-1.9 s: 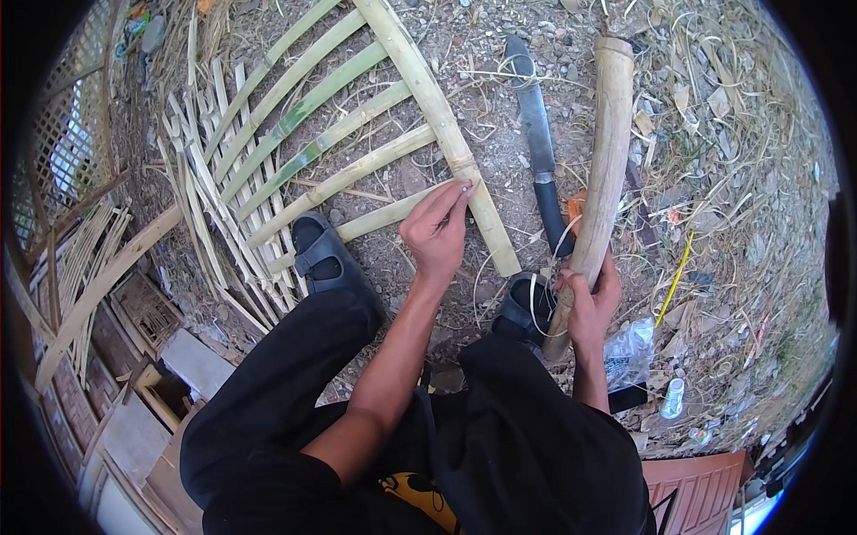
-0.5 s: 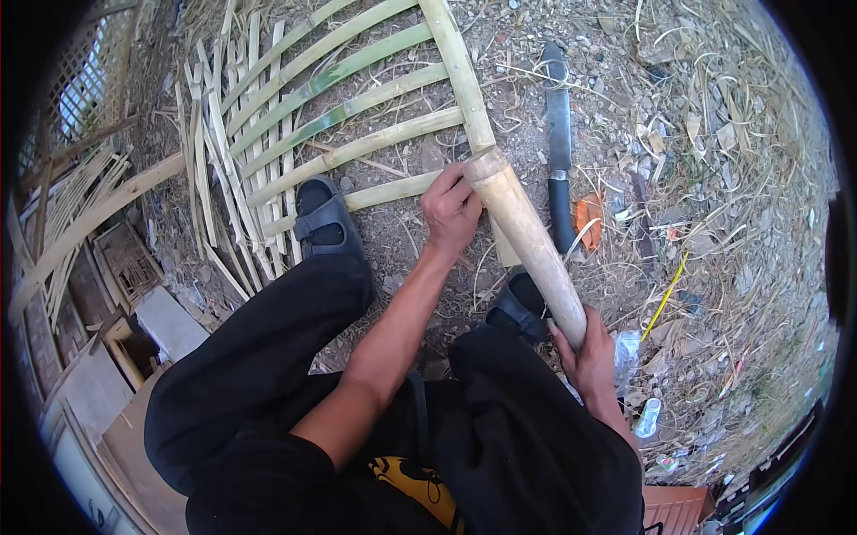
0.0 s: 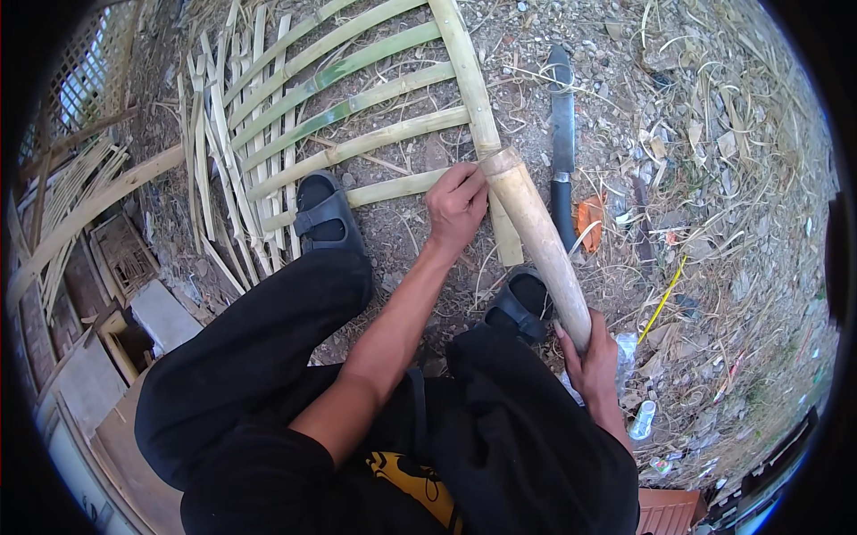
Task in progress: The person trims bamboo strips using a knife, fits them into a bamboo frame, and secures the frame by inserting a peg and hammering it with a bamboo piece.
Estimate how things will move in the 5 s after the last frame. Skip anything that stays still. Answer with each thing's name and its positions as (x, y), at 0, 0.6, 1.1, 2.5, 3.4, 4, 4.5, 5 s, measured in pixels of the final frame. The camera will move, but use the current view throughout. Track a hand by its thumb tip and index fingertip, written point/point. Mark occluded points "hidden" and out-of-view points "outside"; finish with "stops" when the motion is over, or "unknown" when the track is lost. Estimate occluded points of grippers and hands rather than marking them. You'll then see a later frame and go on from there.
thick bamboo piece (mallet): (542, 243) (552, 238) (547, 239) (544, 246) (535, 237) (537, 235) (537, 232) (522, 242)
left hand: (483, 182)/(486, 171) (486, 184)/(487, 177) (487, 184)/(488, 178) (483, 182)/(484, 179) (489, 189)/(491, 177) (486, 182)/(486, 171) (480, 171)/(458, 129) (490, 169)/(456, 149)

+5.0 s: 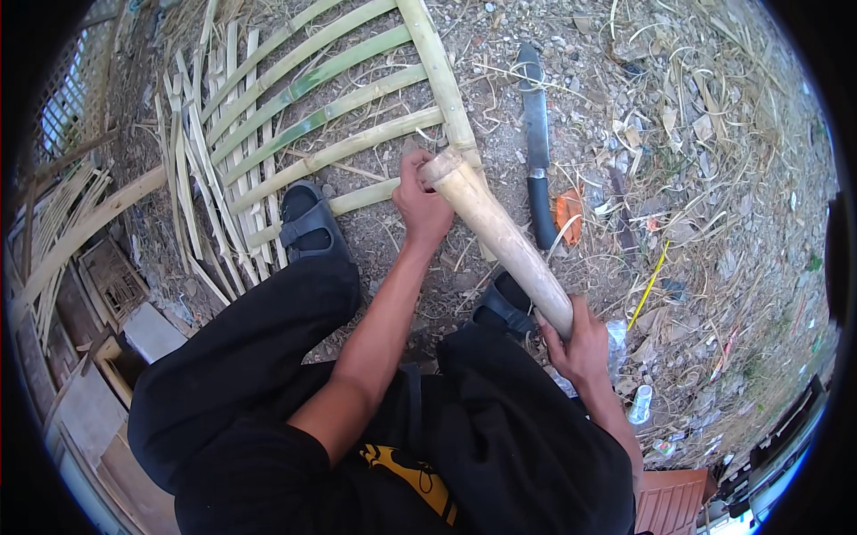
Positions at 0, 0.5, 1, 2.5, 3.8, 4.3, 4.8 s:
thick bamboo piece (mallet): (503, 238) (506, 234) (522, 224) (510, 225) (490, 238) (495, 239) (491, 251)
left hand: (466, 169)/(431, 151) (465, 170)/(431, 164) (461, 166)/(434, 163) (454, 168)/(431, 163) (447, 108)/(450, 80) stops

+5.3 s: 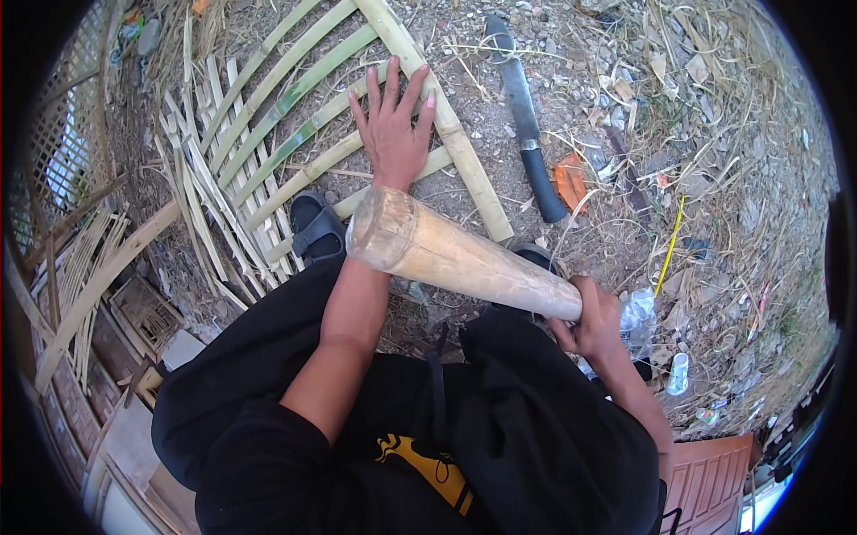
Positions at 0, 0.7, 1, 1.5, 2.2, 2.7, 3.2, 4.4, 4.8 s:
thick bamboo piece (mallet): (469, 262) (489, 215) (457, 250) (496, 212) (680, 170) (597, 156) (597, 146) (564, 178) (541, 206)
bamboo frame with slats: (328, 111) (328, 111) (328, 111) (328, 111) (328, 111) (324, 111) (316, 89) (319, 103) (320, 98)
small nail-like peg: hidden hidden hidden hidden hidden (459, 157) (463, 96) (468, 124) hidden
left hand: (431, 98)/(425, 68) (430, 95)/(422, 65) (428, 95)/(420, 63) (429, 95)/(420, 63) (418, 114)/(407, 104) (446, 167)/(419, 153) (447, 116)/(422, 111) (409, 86)/(395, 78) (425, 81)/(410, 53)
right hand: (548, 299)/(571, 280) (547, 298)/(571, 277) (542, 302)/(565, 280) (558, 303)/(583, 280) (610, 266)/(616, 258) (573, 232)/(575, 230) (570, 224)/(577, 220) (574, 256)/(596, 249) (547, 287)/(568, 276)

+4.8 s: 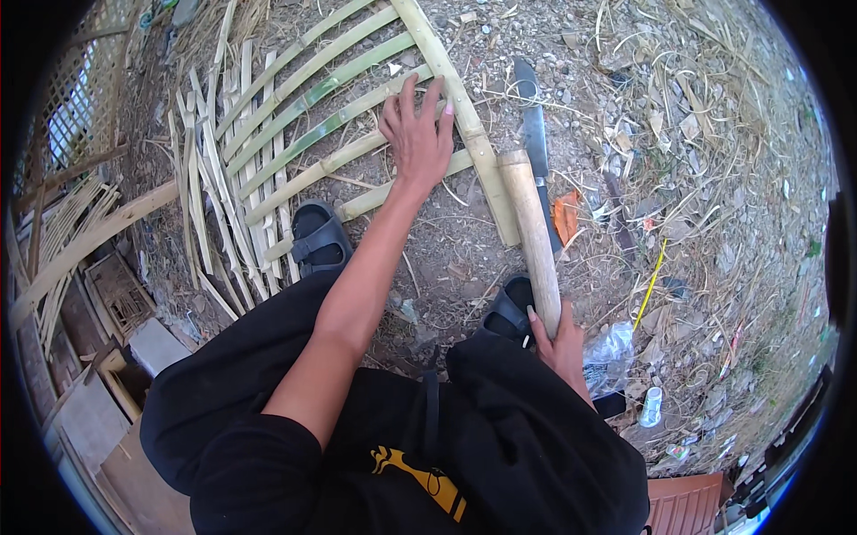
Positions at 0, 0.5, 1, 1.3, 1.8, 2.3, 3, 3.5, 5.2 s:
thick bamboo piece (mallet): (534, 241) (512, 229) (521, 223) (523, 216) (532, 213) (586, 199) (574, 211) (563, 198) (563, 201)
bamboo frame with slats: (355, 108) (348, 112) (348, 112) (348, 112) (348, 112) (348, 112) (365, 84) (358, 64) (297, 90)
large knife with black handle: (536, 144) (587, 141) (588, 186) stops
left hand: (447, 112)/(438, 83) (461, 104)/(455, 75) (469, 93)/(462, 59) (467, 89)/(463, 57) (466, 88)/(461, 55) (460, 91)/(445, 63) (474, 116)/(456, 126) (475, 76)/(453, 88) outside
right hand: (534, 315)/(554, 308) (539, 306)/(562, 295) (537, 300)/(560, 286) (546, 298)/(567, 282) (545, 298)/(567, 290) (560, 300)/(575, 293) (554, 276)/(557, 273) (548, 265)/(551, 263) (541, 259)/(542, 257)

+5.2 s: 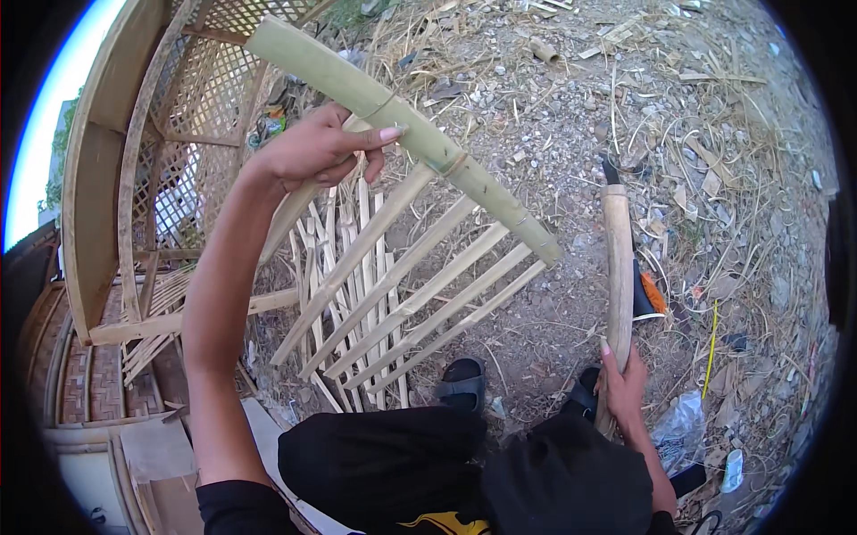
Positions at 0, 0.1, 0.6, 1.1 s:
left hand: (397, 127)/(391, 132) (415, 153)/(410, 152) (415, 182)/(415, 169) (423, 182)/(422, 164)
right hand: (606, 348)/(609, 347) (602, 350)/(607, 351) (599, 358)/(604, 362) (598, 363)/(603, 365)

